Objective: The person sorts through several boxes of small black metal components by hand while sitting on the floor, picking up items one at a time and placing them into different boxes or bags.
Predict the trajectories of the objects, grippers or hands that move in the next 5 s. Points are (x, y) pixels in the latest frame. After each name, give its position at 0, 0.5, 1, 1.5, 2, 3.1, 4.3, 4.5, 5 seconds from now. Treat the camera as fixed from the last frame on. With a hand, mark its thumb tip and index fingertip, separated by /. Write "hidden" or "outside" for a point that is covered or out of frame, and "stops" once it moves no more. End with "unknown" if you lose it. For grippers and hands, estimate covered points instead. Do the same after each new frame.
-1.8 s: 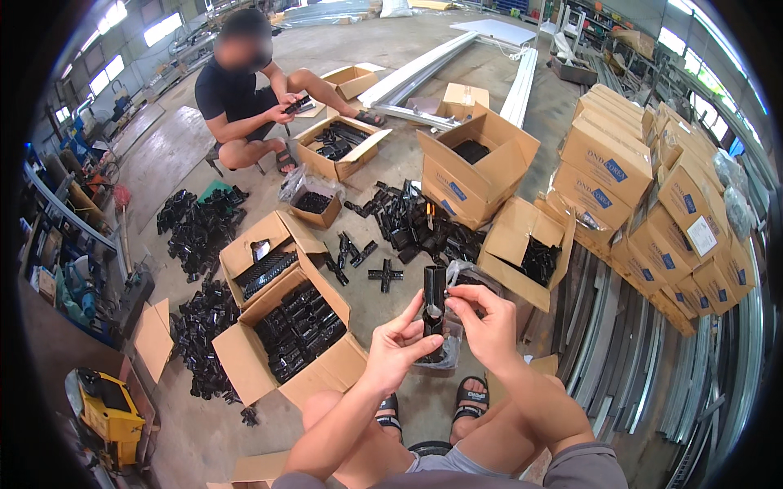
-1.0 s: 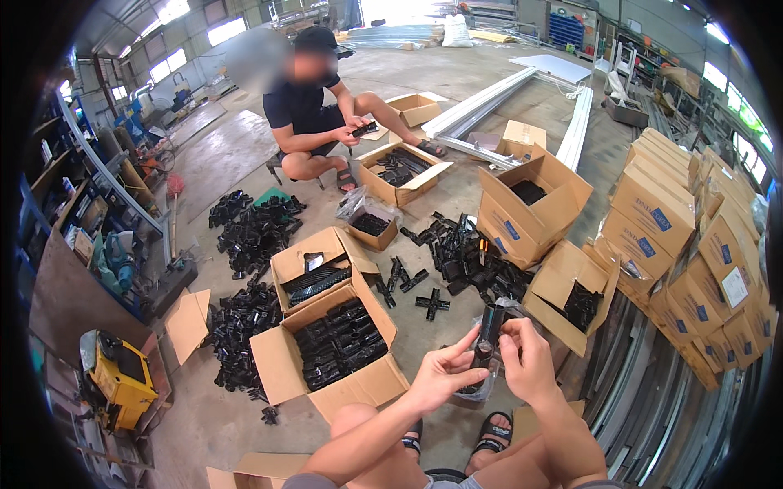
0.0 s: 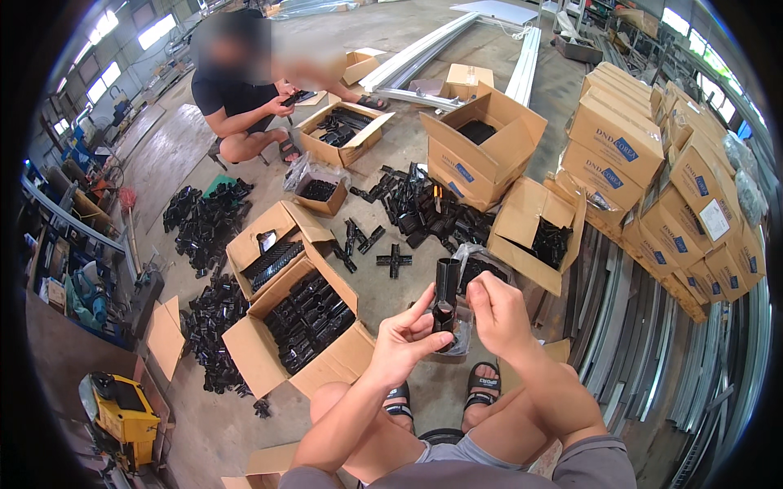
black metal pipe joint (paired halves): (444, 301) (448, 302) (446, 309) (410, 305) (429, 317) (439, 326) (439, 319) (419, 301) (425, 292)
left hand: (449, 338)/(433, 284) (448, 340)/(437, 289) (430, 329)/(430, 287) (409, 302)/(418, 297) (436, 335)/(429, 303) (442, 356)/(438, 322) (433, 347)/(431, 307) (412, 325)/(412, 293) (414, 317)/(415, 286)
right hand: (469, 291)/(471, 290) (474, 285)/(474, 277) (467, 315)/(470, 289) (433, 358)/(418, 345) (438, 317)/(439, 285) (449, 324)/(446, 295) (475, 282)/(466, 276) (491, 277)/(489, 280) (485, 305)/(484, 298)

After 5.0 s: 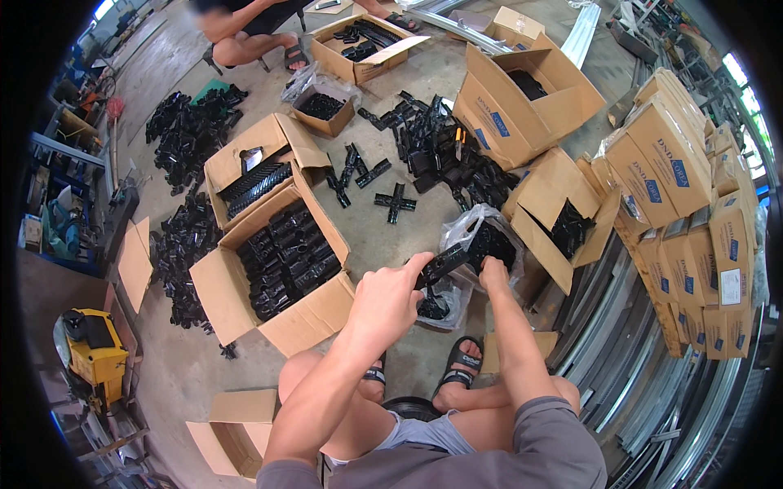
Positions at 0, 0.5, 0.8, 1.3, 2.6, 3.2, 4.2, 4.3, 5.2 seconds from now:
black metal pipe joint (paired halves): (438, 268) (430, 265) (421, 297) (447, 299) (456, 315) (471, 316) (469, 314) (462, 298) (441, 253)
left hand: (418, 296)/(427, 258) (424, 312)/(428, 255) (410, 354)/(430, 282) (424, 321)/(437, 282) (443, 345)/(459, 296) (454, 344)/(471, 295) (460, 349)/(468, 290) (452, 332)/(450, 272) (438, 275)/(423, 228)
right hand: (484, 273)/(483, 265) (501, 275)/(498, 271) (508, 289)/(497, 282) (488, 313)/(491, 301) (485, 313)/(484, 281) (497, 313)/(495, 284) (503, 289)/(488, 272) (494, 269)/(477, 263) (425, 307)/(426, 304)

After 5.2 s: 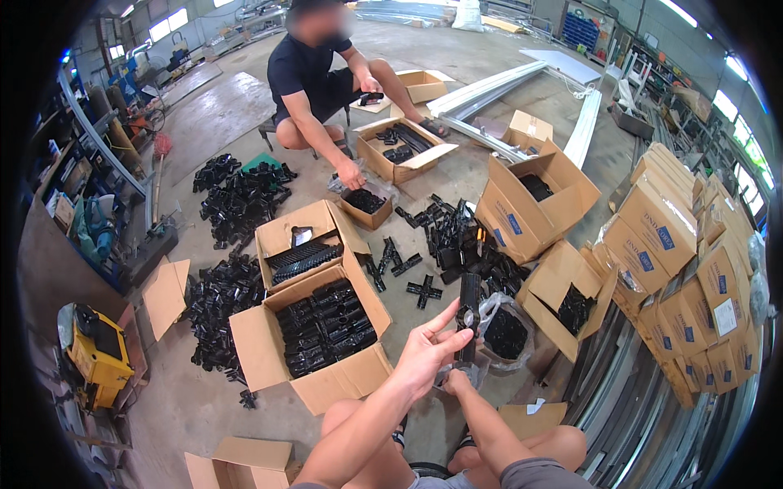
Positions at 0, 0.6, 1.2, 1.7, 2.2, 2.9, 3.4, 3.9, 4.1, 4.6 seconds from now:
black metal pipe joint (paired halves): (467, 318) (460, 321) (491, 350) (487, 343) (490, 345) (482, 342) (506, 374) (377, 296) (292, 318) (306, 321)
left hand: (467, 331)/(453, 301) (462, 341)/(450, 300) (489, 377)/(485, 328) (477, 374)/(473, 333) (476, 377)/(474, 337) (467, 379)/(462, 337) (492, 399)/(496, 354) (381, 336)/(364, 283) (292, 340)/(281, 306) (291, 328)/(300, 315)
right hand: (442, 385)/(443, 382) (503, 324)/(498, 317) (512, 349)/(514, 339) (509, 348)/(511, 336) (506, 347)/(509, 349) (494, 356)/(498, 356) (531, 375)/(534, 377) (576, 365)/(558, 381) (567, 359)/(551, 374) (529, 355)/(522, 363)

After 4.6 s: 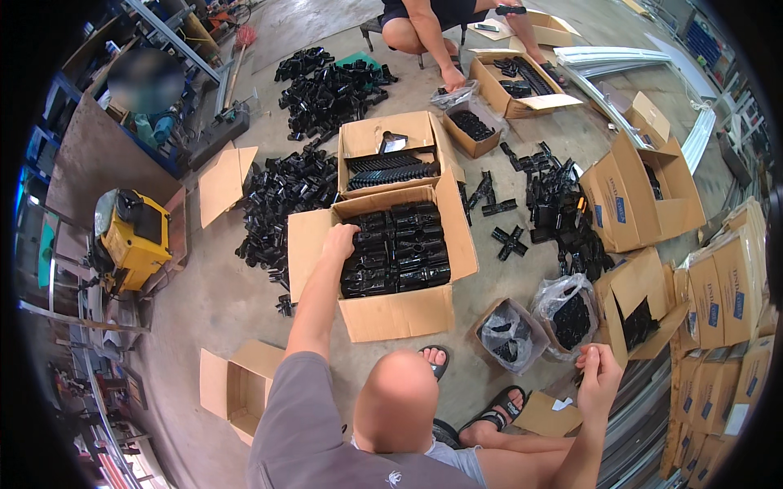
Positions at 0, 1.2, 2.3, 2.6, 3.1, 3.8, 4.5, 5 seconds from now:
black metal pipe joint half: (509, 242) (514, 234) (589, 288) (604, 333) (604, 340) (599, 368) (603, 380) (602, 384)
black metal pipe joint half: (509, 242) (518, 244) (595, 295) (630, 342) (622, 352) (606, 370) (609, 381) (607, 384)
left hand: (346, 243)/(358, 230) (508, 257)/(501, 237) (574, 296)/(565, 292) (587, 352)/(581, 324) (563, 356)/(573, 327) (568, 374)/(580, 340) (561, 387)/(581, 353) (558, 398)/(577, 356)
right hand: (594, 347)/(584, 352) (541, 347)/(544, 348) (594, 303)/(573, 304) (609, 335)/(596, 321) (602, 341)/(594, 328) (601, 351)/(593, 340) (604, 361)/(605, 340) (602, 363)/(603, 344)

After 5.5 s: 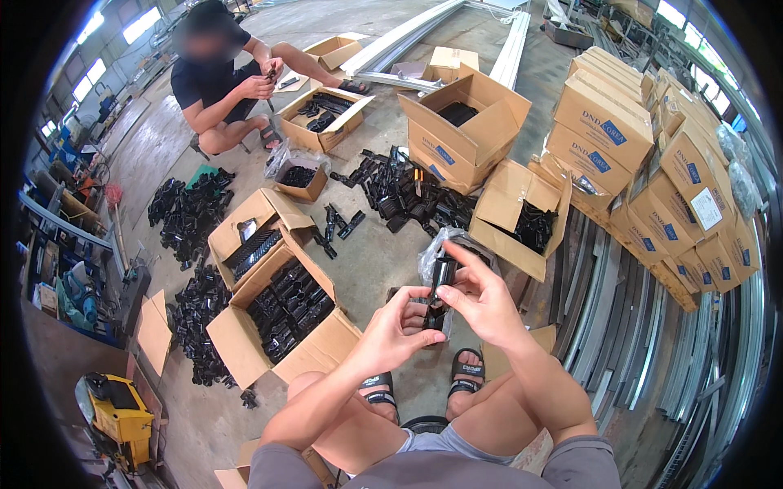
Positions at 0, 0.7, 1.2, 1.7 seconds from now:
black metal pipe joint half: (437, 301) (433, 304) (395, 285) (398, 289)
black metal pipe joint half: (439, 300) (435, 303) (397, 286) (400, 290)
left hand: (440, 336)/(431, 294) (434, 337)/(427, 300) (392, 315)/(386, 276) (382, 315)/(385, 278)
right hand: (444, 288)/(444, 256) (441, 295)/(436, 260) (476, 265)/(478, 265) (474, 266)/(476, 263)

